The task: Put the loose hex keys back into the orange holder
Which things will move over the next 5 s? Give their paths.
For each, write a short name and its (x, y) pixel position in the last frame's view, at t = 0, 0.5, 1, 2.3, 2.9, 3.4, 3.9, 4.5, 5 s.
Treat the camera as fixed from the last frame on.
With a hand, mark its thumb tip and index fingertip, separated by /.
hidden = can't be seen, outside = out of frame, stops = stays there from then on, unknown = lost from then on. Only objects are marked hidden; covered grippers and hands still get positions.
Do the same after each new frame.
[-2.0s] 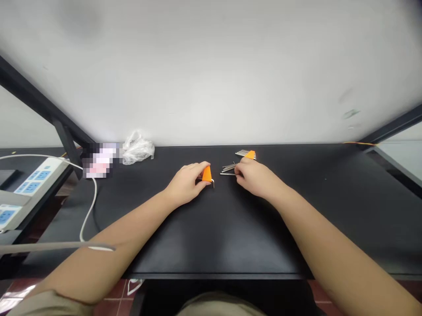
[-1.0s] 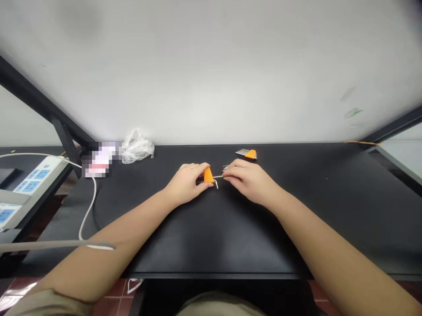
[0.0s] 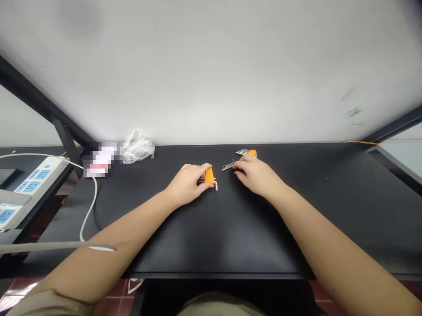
silver hex key: (229, 167) (231, 177) (220, 179) hidden hidden hidden hidden hidden hidden
silver hex key: hidden hidden hidden (229, 165) (231, 179) (220, 180) (219, 180) hidden hidden
right hand: (239, 172)/(232, 169) (240, 181)/(242, 183) (232, 184)/(229, 187) (240, 171)/(234, 169) (241, 182)/(242, 184) (231, 181)/(229, 186) (228, 181)/(223, 185) (240, 171)/(234, 168) (242, 170)/(233, 167)

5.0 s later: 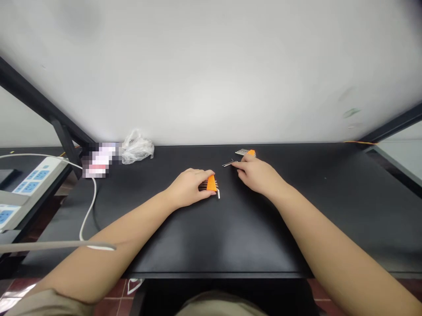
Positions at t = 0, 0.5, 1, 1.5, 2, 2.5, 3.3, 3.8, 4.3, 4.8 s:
silver hex key: (228, 164) (231, 172) (233, 176) (219, 180) (219, 181) (216, 182) hidden hidden hidden hidden
thin hex key: hidden hidden (231, 172) hidden hidden hidden (234, 177) (221, 180) stops
right hand: (241, 170)/(232, 167) (239, 171)/(237, 175) (243, 180)/(243, 182) (231, 184)/(229, 187) (229, 183)/(226, 187) (226, 186)/(221, 188) (243, 181)/(244, 183) (231, 182)/(228, 186) (226, 182)/(220, 186) (220, 180)/(219, 181)

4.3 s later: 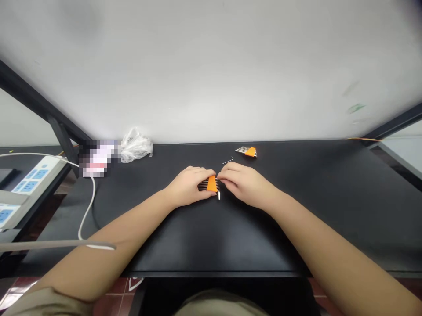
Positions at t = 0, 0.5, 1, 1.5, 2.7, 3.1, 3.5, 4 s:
thin hex key: (228, 162) (228, 162) (228, 162) (229, 175) (220, 179) (219, 181) hidden hidden
left hand: (214, 193)/(217, 178) (216, 195)/(218, 177) (215, 194)/(217, 175) (213, 191)/(216, 173) (215, 197)/(219, 180) (216, 199)/(220, 181) (220, 201)/(223, 182) (219, 195)/(218, 175)
right hand: (225, 181)/(219, 185) (219, 178)/(218, 179) (230, 169)/(224, 165) (235, 178)/(235, 179) (227, 185)/(224, 186) (220, 179)/(223, 179) (215, 168)/(218, 175) (215, 169)/(219, 180)

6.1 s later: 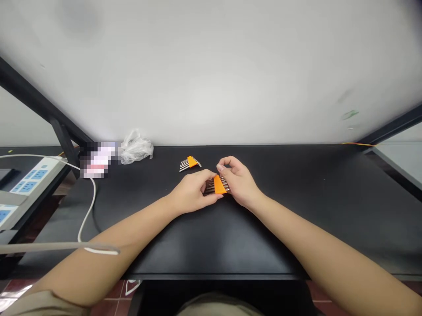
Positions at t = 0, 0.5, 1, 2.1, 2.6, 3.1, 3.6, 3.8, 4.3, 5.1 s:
orange hex key holder: (219, 185) (212, 183) stops
bunch of silver hex keys: (224, 184) (224, 180) (225, 178) (228, 177) stops
left hand: (220, 197)/(217, 183) (213, 193)/(212, 181) stops
right hand: (219, 166)/(220, 168) (226, 159)/(228, 162) (224, 169)/(225, 170) (237, 172)/(234, 169) (238, 171)/(234, 169) (239, 168)/(237, 167) (242, 168)/(242, 168) (241, 167)/(241, 168) (247, 172)/(246, 173) (248, 173)/(244, 170)

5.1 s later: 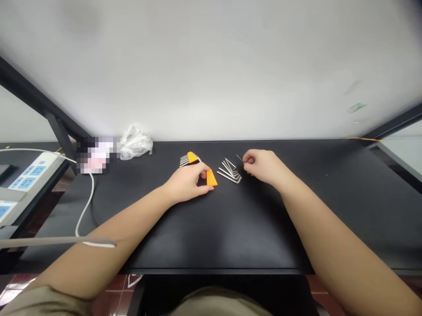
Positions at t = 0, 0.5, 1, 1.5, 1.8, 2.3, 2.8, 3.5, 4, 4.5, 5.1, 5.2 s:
right hand: (249, 168)/(245, 165) (244, 162)/(239, 163) (239, 169)/(239, 171) (244, 165)/(241, 164) (244, 167)/(240, 170) (244, 168)/(237, 170) (238, 169)/(232, 171) (240, 170)/(233, 172) (238, 184)/(232, 178) (240, 187)/(224, 179) (237, 183)/(226, 179) (237, 179)/(227, 177)

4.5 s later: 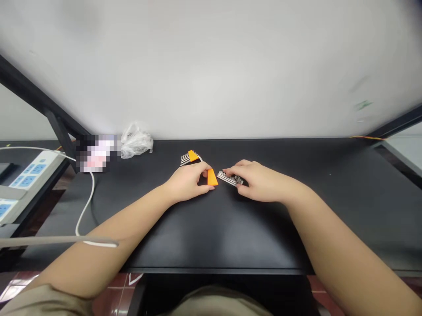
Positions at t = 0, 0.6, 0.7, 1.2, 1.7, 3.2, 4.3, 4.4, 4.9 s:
bunch of silver hex keys: (229, 179) (229, 178) (228, 176) (225, 169) stops
large silver hex key: hidden hidden (226, 179) (228, 175) (224, 173) (212, 183) (209, 179) stops
right hand: (242, 187)/(226, 178) (239, 183)/(227, 179) (238, 178)/(228, 176) (240, 176)/(238, 178) (240, 180)/(239, 181) (219, 184)/(219, 178) (239, 180)/(240, 182) stops

